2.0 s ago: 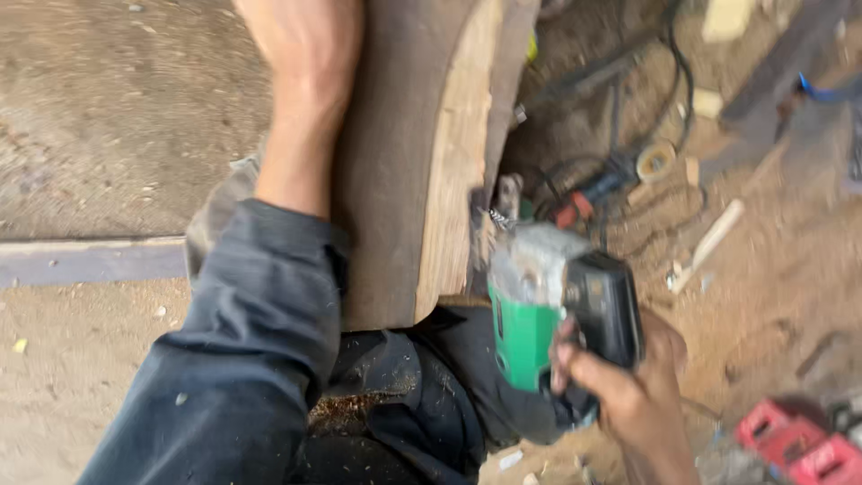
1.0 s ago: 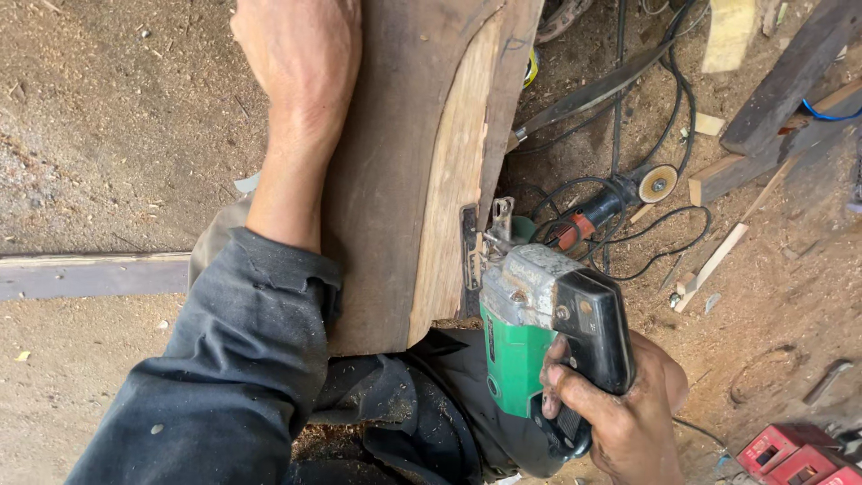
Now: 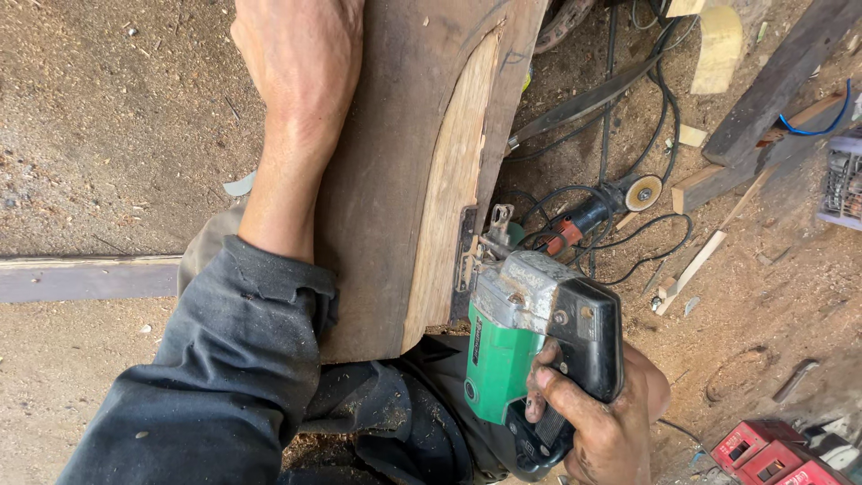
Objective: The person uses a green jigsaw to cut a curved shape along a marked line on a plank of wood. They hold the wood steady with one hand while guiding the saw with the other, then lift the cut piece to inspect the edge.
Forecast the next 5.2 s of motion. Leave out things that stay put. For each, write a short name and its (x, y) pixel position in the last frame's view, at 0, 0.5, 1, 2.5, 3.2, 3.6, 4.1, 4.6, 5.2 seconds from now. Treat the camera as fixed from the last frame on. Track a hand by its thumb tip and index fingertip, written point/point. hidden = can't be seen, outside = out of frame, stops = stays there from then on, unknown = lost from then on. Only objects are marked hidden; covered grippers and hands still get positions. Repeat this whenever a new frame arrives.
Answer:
green jigsaw: (537, 326) (538, 323) (537, 319) (538, 303) (538, 299) (536, 297) (535, 296) (537, 290) (537, 281)
wooden plank with curved marking: (407, 145) (405, 144) (405, 142) (405, 134) (399, 128) stops
left hand: outside outside/(322, 1) outside outside outside outside stops
right hand: (545, 373)/(545, 356) (545, 369)/(546, 349) (545, 362)/(547, 347) (547, 345)/(548, 326) (545, 341)/(547, 317) (546, 340)/(545, 319) (544, 337)/(542, 319) (545, 332)/(543, 315) (546, 325)/(546, 308)

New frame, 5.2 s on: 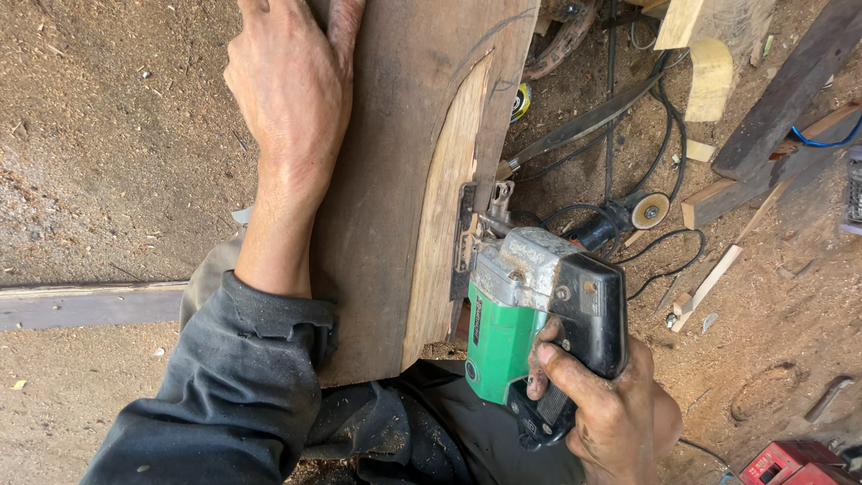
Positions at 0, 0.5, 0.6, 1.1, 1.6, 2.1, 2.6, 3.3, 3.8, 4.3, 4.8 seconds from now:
green jigsaw: (539, 306) (540, 302) (540, 300) (538, 293) (541, 293) (542, 288) (542, 282) (540, 269) (539, 260) (540, 253) (539, 249)
right hand: (548, 350)/(548, 333) (550, 348)/(550, 327) (549, 347)/(549, 328) (551, 343)/(547, 328) (548, 344)/(547, 327) (550, 338)/(547, 325) (553, 329)/(552, 313) (550, 315)/(550, 293) (549, 308)/(550, 285) (547, 298)/(547, 276) (548, 293)/(549, 272)

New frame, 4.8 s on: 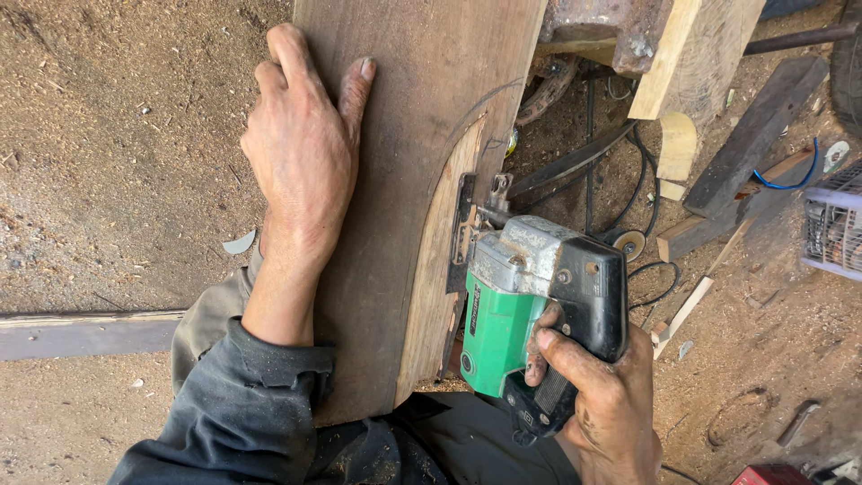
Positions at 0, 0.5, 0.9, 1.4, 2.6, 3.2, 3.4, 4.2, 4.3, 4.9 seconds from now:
green jigsaw: (537, 295) (538, 289) (537, 284) (539, 281) (537, 267) (540, 260) (539, 258) (543, 247) stops
wooden plank with curved marking: (403, 198) (402, 198) (402, 196) (401, 195) (398, 193) (399, 191) (398, 190) (403, 177) stops
left hand: (367, 66)/(289, 35) (367, 66)/(288, 38) (365, 69)/(286, 37) (366, 70)/(285, 40) (363, 74)/(284, 42) (364, 74)/(286, 44) (363, 75)/(286, 44) (364, 75)/(289, 42) (364, 74)/(290, 45) (364, 76)/(299, 52)
right hand: (547, 337)/(546, 317) (547, 332)/(545, 313) (549, 327)/(546, 308) (550, 324)/(547, 304) (552, 308)/(550, 287) (553, 301)/(551, 283) (555, 298)/(552, 278) (556, 287)/(554, 264) (557, 285)/(554, 263) (557, 278)/(557, 260)

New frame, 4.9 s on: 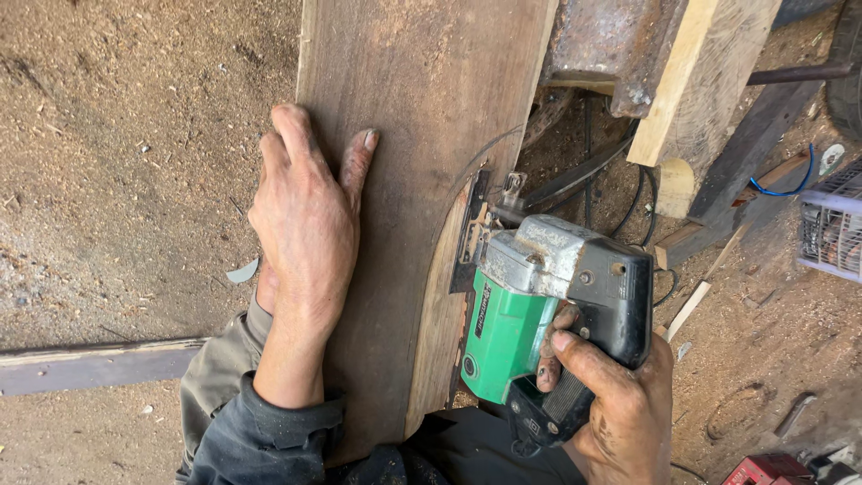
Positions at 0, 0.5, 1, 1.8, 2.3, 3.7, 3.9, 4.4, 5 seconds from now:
green jigsaw: (551, 299) (550, 296) (549, 296) (548, 296) (547, 294) (710, 483) (785, 468) (645, 314) (625, 277)
wooden plank with curved marking: (408, 229) (408, 221) (410, 215) (408, 221) (407, 216) (416, 247) stops
left hand: (366, 136)/(300, 116) (368, 136)/(295, 111) (369, 140)/(292, 114) (384, 159)/(298, 124) (383, 158)/(299, 125) (396, 191)/(322, 159) (396, 194)/(324, 162) (385, 187)/(317, 159) (394, 192)/(322, 157)
right hand: (564, 337)/(564, 317) (565, 334)/(561, 316) (566, 337)/(564, 317) (567, 336)/(562, 314) (566, 332)/(560, 318) outside/(704, 445) outside/(764, 440) (671, 379)/(679, 357) (663, 339)/(666, 314)

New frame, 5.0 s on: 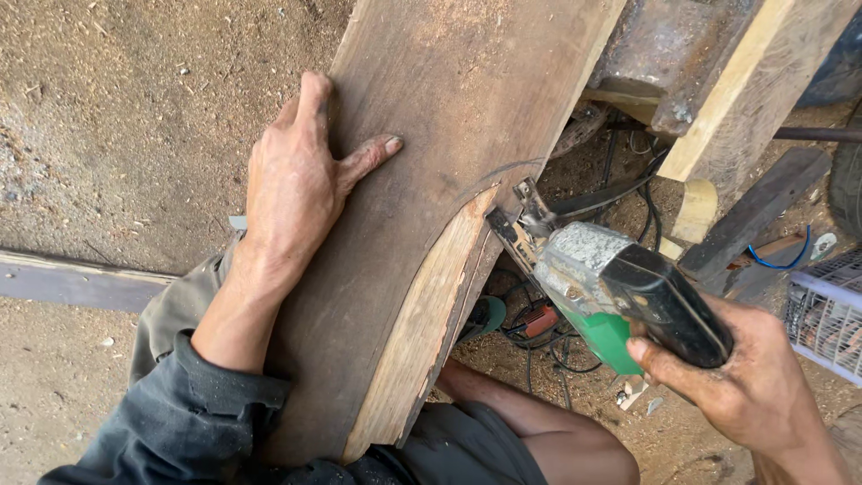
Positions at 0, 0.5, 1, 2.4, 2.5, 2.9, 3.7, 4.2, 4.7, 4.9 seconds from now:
green jigsaw: (613, 287) (621, 284) (621, 286) (618, 271) (617, 269) (616, 267) (620, 254) (629, 263) (639, 364) (597, 392)
left hand: (399, 148)/(333, 96) (399, 147)/(335, 96) (401, 149)/(337, 98) (398, 149)/(337, 96) (398, 149)/(336, 96) (397, 149)/(336, 98) (396, 151)/(333, 95) (393, 150)/(332, 92) (383, 146)/(311, 109) (384, 153)/(313, 120)
right hand: (638, 354)/(646, 331) (651, 354)/(651, 329) (656, 357)/(657, 329) (663, 339)/(656, 303) (667, 340)/(657, 306) (672, 340)/(654, 299) (683, 328)/(653, 276) (706, 339)/(667, 311) (632, 388)/(641, 370) (608, 400)/(617, 382)

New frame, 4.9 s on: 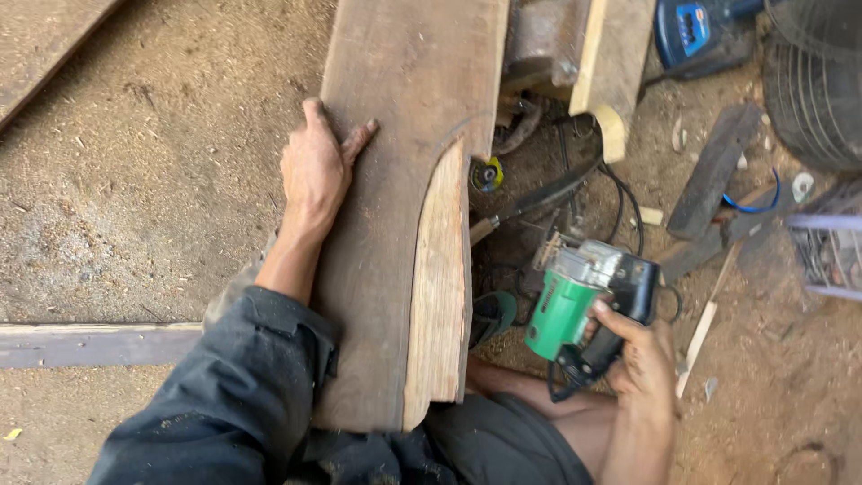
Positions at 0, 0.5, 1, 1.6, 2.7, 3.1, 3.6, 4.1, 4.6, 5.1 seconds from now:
green jigsaw: (590, 307) (550, 330) (540, 323) (530, 325) (564, 478) (470, 451) (473, 462) (474, 457) (469, 448) (468, 434)
wooden plank with curved marking: (400, 186) (415, 180) (404, 189) (424, 159) (408, 168) (411, 195) (411, 208) stops
left hand: (374, 124)/(325, 114) (396, 176)/(347, 131) (368, 385)/(396, 340) (419, 334)/(441, 293) (364, 247)/(377, 230) (359, 276)/(384, 261) (356, 284)/(382, 272) (356, 291)/(382, 279) stops
right hand: (599, 307)/(606, 296) (558, 328)/(561, 320) (555, 313)/(556, 308) (543, 317)/(546, 310) outside outside/(483, 477) outside outside outside/(479, 484) (459, 477)/(477, 464)

